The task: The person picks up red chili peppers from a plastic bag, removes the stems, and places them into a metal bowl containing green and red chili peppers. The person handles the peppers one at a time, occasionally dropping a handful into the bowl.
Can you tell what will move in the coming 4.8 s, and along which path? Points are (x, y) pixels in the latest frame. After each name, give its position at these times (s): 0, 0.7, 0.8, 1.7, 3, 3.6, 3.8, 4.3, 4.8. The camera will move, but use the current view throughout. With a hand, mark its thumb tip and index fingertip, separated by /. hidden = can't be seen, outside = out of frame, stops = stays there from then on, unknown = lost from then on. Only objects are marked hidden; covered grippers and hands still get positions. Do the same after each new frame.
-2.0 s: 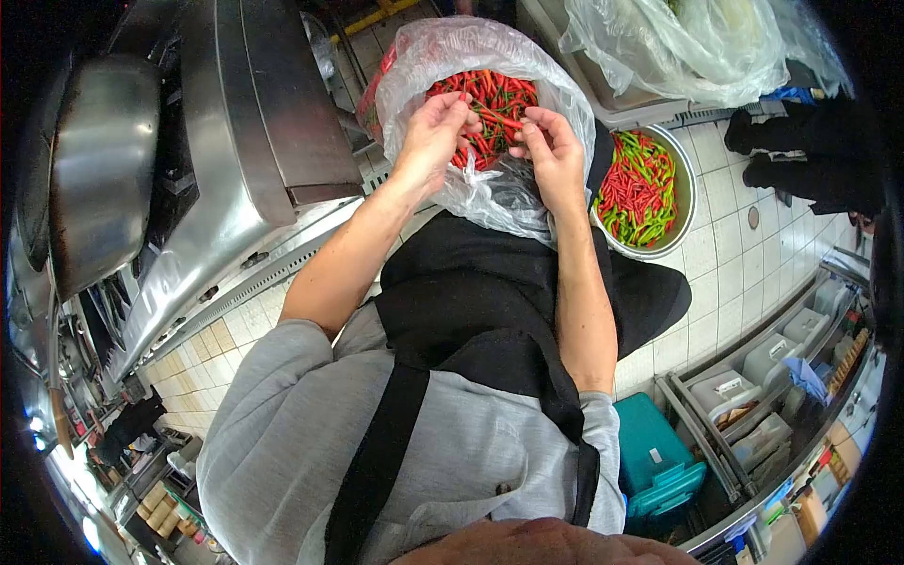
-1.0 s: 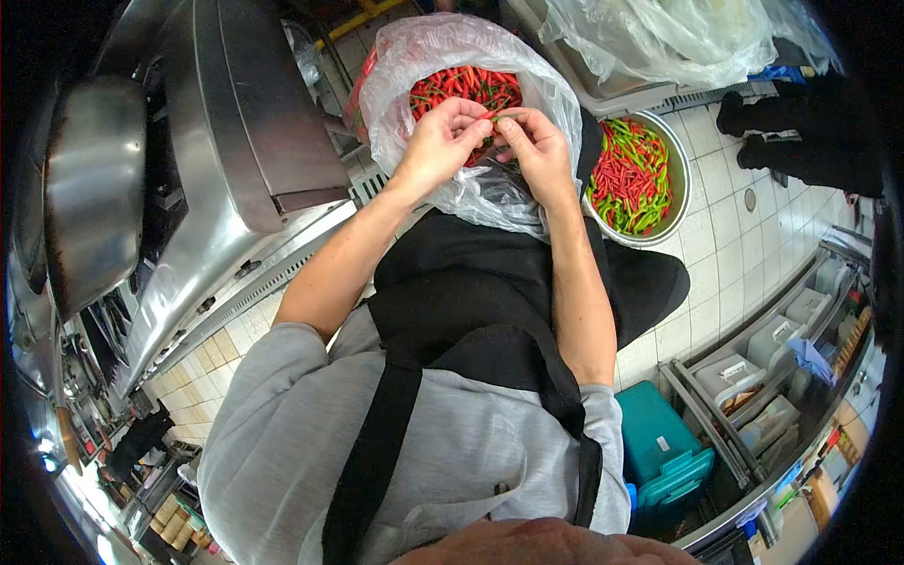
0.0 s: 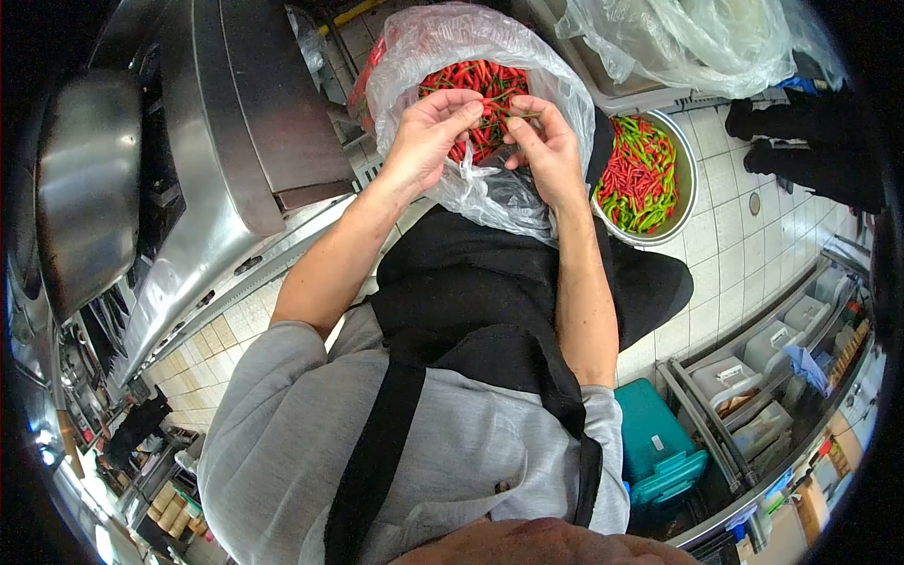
handful of red chili peppers: hidden hidden hidden hidden (541, 121) (533, 128) (520, 131) stops
red chili pepper: (484, 103) (498, 123) (502, 124) (491, 113) hidden hidden hidden hidden hidden
left hand: (475, 104)/(479, 98) (488, 113)/(491, 105) (493, 112)/(499, 112) (503, 117)/(497, 107) (502, 97)/(504, 84) (514, 102)/(516, 92) (510, 105)/(511, 93) (496, 107)/(498, 106) (482, 94)/(485, 105)
right hand: (512, 120)/(513, 103) (511, 123)/(506, 127) (518, 124)/(512, 130) (493, 135)/(493, 117) (522, 114)/(518, 107) (513, 124)/(514, 112) (500, 128)/(502, 122) (505, 129)/(503, 121) (510, 135)/(500, 128)

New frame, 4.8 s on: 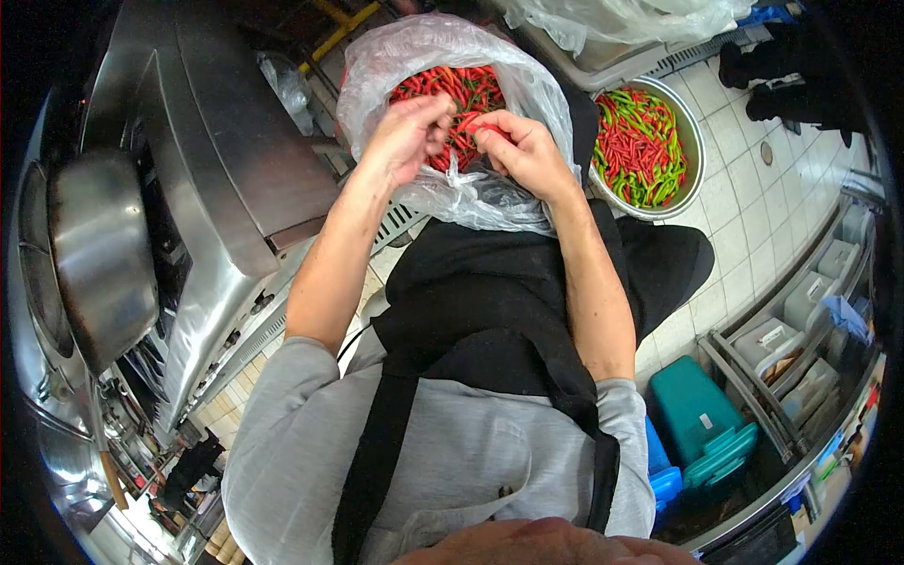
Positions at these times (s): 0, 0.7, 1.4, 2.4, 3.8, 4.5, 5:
handful of red chili peppers: (487, 129) (519, 111) (524, 111) (497, 130) (499, 128) (492, 127) (509, 131)
red chili pepper: hidden hidden hidden (467, 126) (466, 112) (426, 104) (495, 117)
left hand: (446, 101)/(451, 111) (454, 120)/(449, 108) (471, 130)/(460, 110) (463, 102)/(467, 103) (461, 101)/(464, 98) (437, 105)/(441, 106) (505, 131)/(500, 124)
right hand: (480, 135)/(471, 130) (515, 108)/(506, 96) (505, 110)/(503, 102) (477, 131)/(474, 126) (481, 131)/(480, 121) (480, 128)/(476, 116) (513, 94)/(489, 103)

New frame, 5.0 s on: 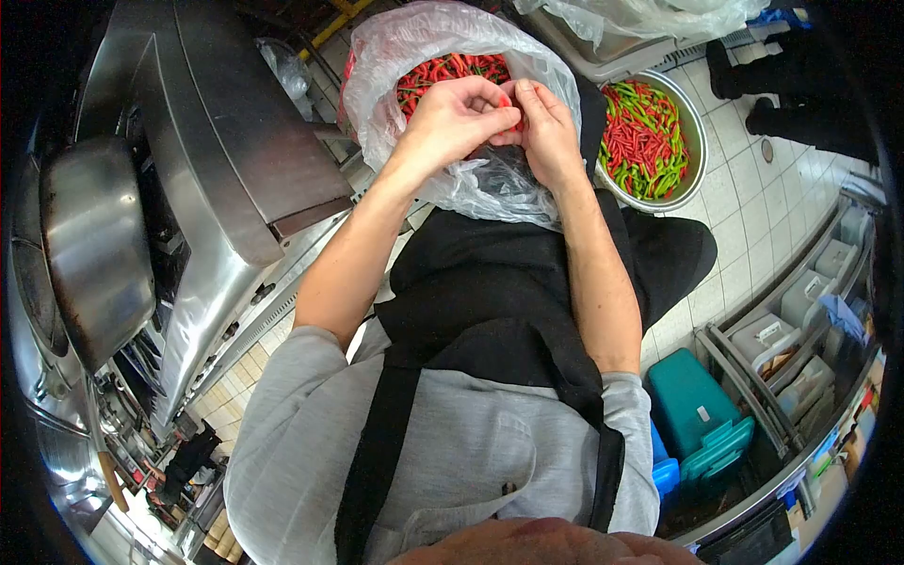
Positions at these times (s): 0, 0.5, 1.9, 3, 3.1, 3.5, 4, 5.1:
handful of red chili peppers: (518, 119) (533, 121) (511, 109) (502, 117) (502, 119) (485, 127) (509, 112) (521, 104)
left hand: (515, 118)/(509, 111) (459, 124)/(469, 111) (471, 111)/(461, 97) (454, 85)/(449, 82) (459, 86)/(454, 81) (435, 81)/(438, 82) (469, 113)/(467, 108) (462, 89)/(455, 68)
right hand: (523, 82)/(498, 90) (544, 87)/(521, 92) (486, 101)/(481, 107) (475, 117)/(472, 110) (474, 116)/(473, 107) (469, 125)/(459, 114) (480, 102)/(480, 110) (491, 96)/(489, 97)

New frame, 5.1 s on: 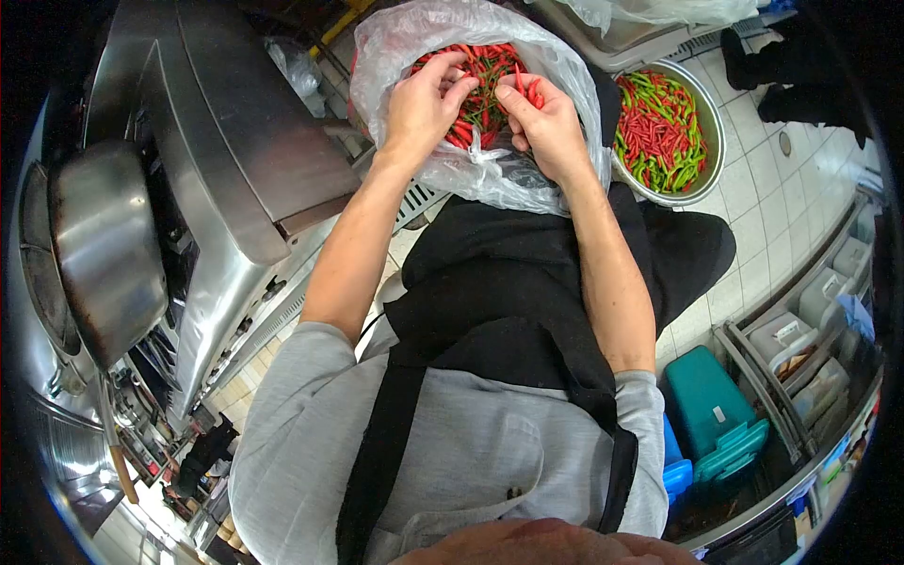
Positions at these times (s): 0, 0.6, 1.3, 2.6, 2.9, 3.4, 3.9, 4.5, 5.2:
handful of red chili peppers: (533, 95) (531, 94) (519, 118) (517, 102) (508, 112) (503, 121) (502, 114) (527, 100) (539, 99)
left hand: (472, 80)/(465, 60) (470, 74)/(440, 35) (481, 104)/(491, 100) (450, 98)/(447, 88) (476, 92)/(472, 86) (457, 63)/(469, 74) (469, 82)/(455, 78) (483, 119)/(472, 106) (475, 77)/(487, 92)
right hand: (501, 87)/(500, 87) (502, 87)/(499, 88) (485, 114)/(481, 112) (489, 102)/(494, 92) (486, 111)/(487, 100) (487, 123)/(479, 110) (482, 113)/(485, 97) (497, 97)/(495, 99) (511, 95)/(506, 100)

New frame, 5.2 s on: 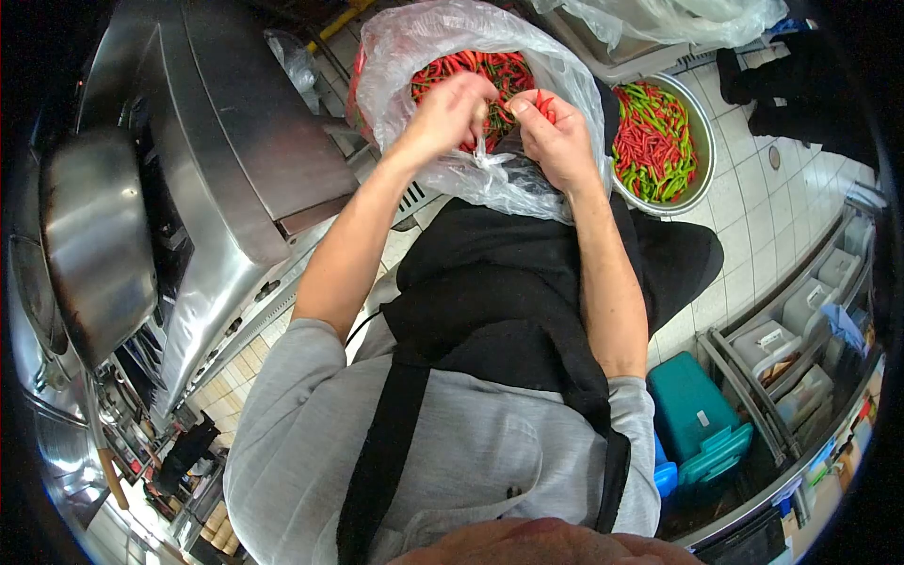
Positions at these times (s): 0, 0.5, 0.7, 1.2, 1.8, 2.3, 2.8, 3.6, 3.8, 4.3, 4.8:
handful of red chili peppers: (545, 110) (526, 111) (531, 110) (526, 113) (507, 138) (512, 114) (534, 107) (544, 107) (547, 106) (546, 98) (530, 85)
small bunch of red chili peppers: hidden hidden hidden hidden hidden hidden (466, 111) (490, 120) (489, 131) hidden hidden
left hand: (483, 83)/(492, 99) (490, 52)/(475, 56) (483, 62)/(462, 63) (498, 86)/(490, 86) (460, 50)/(469, 73) (495, 73)/(487, 63) (485, 103)/(488, 124) (506, 124)/(492, 120) (502, 120)/(507, 141) (501, 111)/(490, 140) (469, 99)/(473, 131)
right hand: (518, 104)/(513, 109) (501, 113)/(502, 100) (503, 106)/(501, 98) (501, 109)/(503, 103) (486, 134)/(488, 127) (494, 117)/(501, 103) (506, 105)/(503, 102) (521, 108)/(516, 112) (520, 107)/(516, 111) (516, 100)/(514, 106) (506, 90)/(504, 93)

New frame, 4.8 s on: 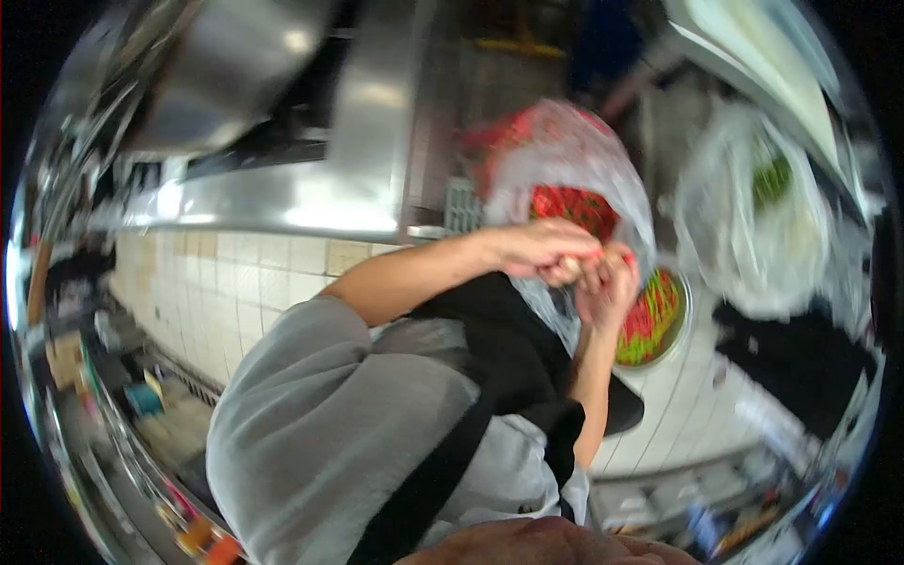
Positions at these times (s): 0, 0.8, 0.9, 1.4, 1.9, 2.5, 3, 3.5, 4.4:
handful of red chili peppers: (627, 261) hidden hidden hidden (628, 386) hidden hidden hidden hidden
small bunch of red chili peppers: hidden (525, 286) (521, 307) (552, 329) (653, 354) hidden hidden hidden hidden
left hand: (595, 245)/(582, 266) (546, 301)/(540, 310) (532, 324)/(527, 324) (583, 309)/(578, 315) (665, 362)/(659, 366) (651, 390)/(674, 364) (540, 226)/(542, 208) (514, 251)/(526, 206) (568, 189)/(568, 142)
right hand: (613, 253)/(609, 252) (617, 232)/(605, 244) (617, 232)/(605, 243) (670, 338)/(658, 337) (649, 391)/(649, 377) (671, 376)/(669, 359) (662, 338)/(662, 319) (547, 223)/(552, 204) (592, 251)/(602, 235)

